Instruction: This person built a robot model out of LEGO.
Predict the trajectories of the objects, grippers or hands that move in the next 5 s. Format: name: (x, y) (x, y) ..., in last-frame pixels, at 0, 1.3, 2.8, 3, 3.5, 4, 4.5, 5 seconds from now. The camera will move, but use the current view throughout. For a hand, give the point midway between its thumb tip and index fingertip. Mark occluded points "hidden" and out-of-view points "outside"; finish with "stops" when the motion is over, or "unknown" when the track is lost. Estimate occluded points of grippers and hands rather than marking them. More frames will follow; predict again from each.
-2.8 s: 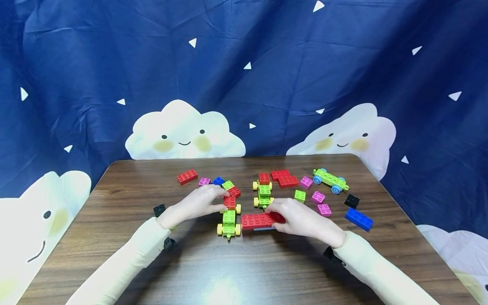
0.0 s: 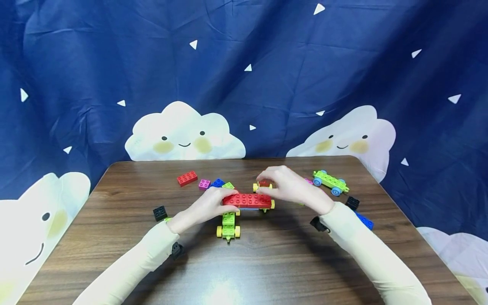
long red brick with light blue underside: (248, 201) (248, 201) (249, 201) (248, 201) (251, 199) (252, 198) (253, 196) (256, 192)
green car base with yellow wheels: (229, 219) (229, 219) (229, 219) (229, 219) (234, 218) (235, 216) (236, 216) (240, 212)
green car base with yellow wheels: (265, 191) (265, 194) (268, 217) (269, 217) (269, 217) (270, 216) (270, 215) (273, 210)
left hand: (246, 204) (246, 204) (246, 203) (246, 203) (250, 202) (251, 199) (244, 196) (248, 193)
right hand: (263, 187) (274, 182) (275, 201) (273, 201) (276, 200) (273, 198) (274, 197) (276, 193)

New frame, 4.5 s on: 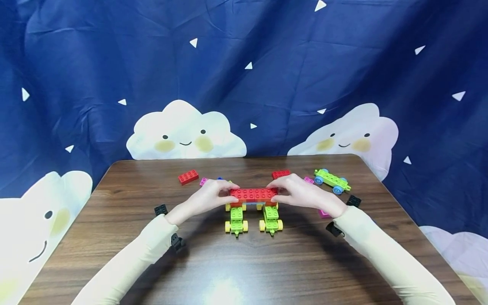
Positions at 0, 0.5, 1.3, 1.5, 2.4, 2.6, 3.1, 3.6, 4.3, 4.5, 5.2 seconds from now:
left hand: (244, 195) (249, 192) (248, 192) (248, 192) (252, 192) (252, 192) (252, 191) (253, 192) (253, 193) (253, 193) (203, 187)

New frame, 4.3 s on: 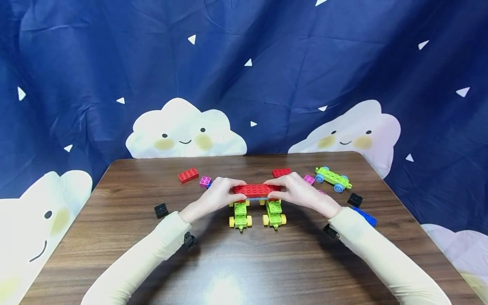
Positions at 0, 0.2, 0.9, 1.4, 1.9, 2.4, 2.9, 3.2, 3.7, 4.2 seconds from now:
black square brick: (161, 210) (161, 210) (161, 210) (161, 210) (161, 209) (161, 202) (194, 182) (218, 177) (233, 184) (232, 187)
left hand: (253, 192) (253, 192) (203, 186) (174, 203) (168, 209) (169, 198) (201, 181) (225, 176) (240, 182) (240, 187)

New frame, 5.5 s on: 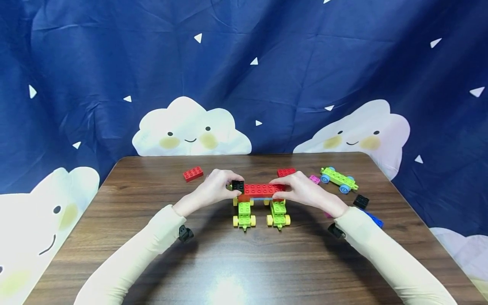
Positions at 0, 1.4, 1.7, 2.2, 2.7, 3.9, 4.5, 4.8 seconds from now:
black square brick: (361, 202) (361, 202) (361, 202) (361, 202) (362, 202) (323, 179) (302, 181) (297, 182)
right hand: (276, 192) (288, 184) (321, 169) (364, 186) (363, 200) (326, 180) (305, 182) (299, 182)

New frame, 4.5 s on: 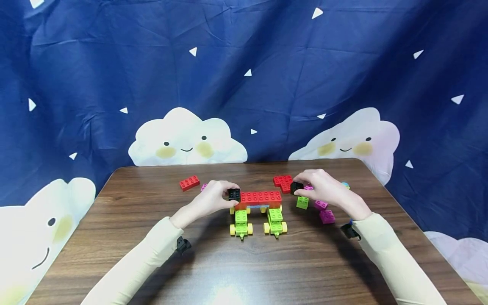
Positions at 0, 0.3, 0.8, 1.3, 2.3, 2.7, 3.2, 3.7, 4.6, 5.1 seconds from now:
black square brick: (297, 188) (291, 189) (282, 191) stops
right hand: (299, 188) (294, 188) (286, 192) stops

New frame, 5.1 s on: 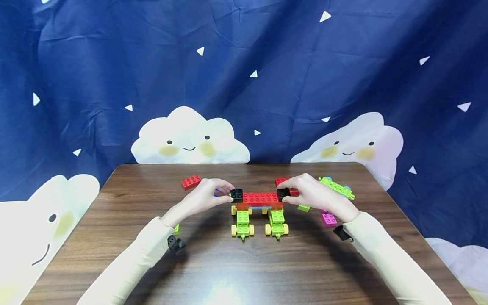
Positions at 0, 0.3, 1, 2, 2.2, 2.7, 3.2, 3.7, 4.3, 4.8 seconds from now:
lime green square brick: hidden hidden hidden (228, 192) (228, 192) (228, 192) (228, 190) (222, 187) (214, 188) (207, 190)
blue brick: (218, 192) (218, 192) (218, 192) (218, 192) (218, 192) (218, 192) (221, 190) (211, 186) (202, 187) (196, 189)
left hand: (238, 195) (239, 194) (238, 194) (236, 194) (231, 192) (227, 193) (229, 196) (222, 193) (215, 192) (210, 194)

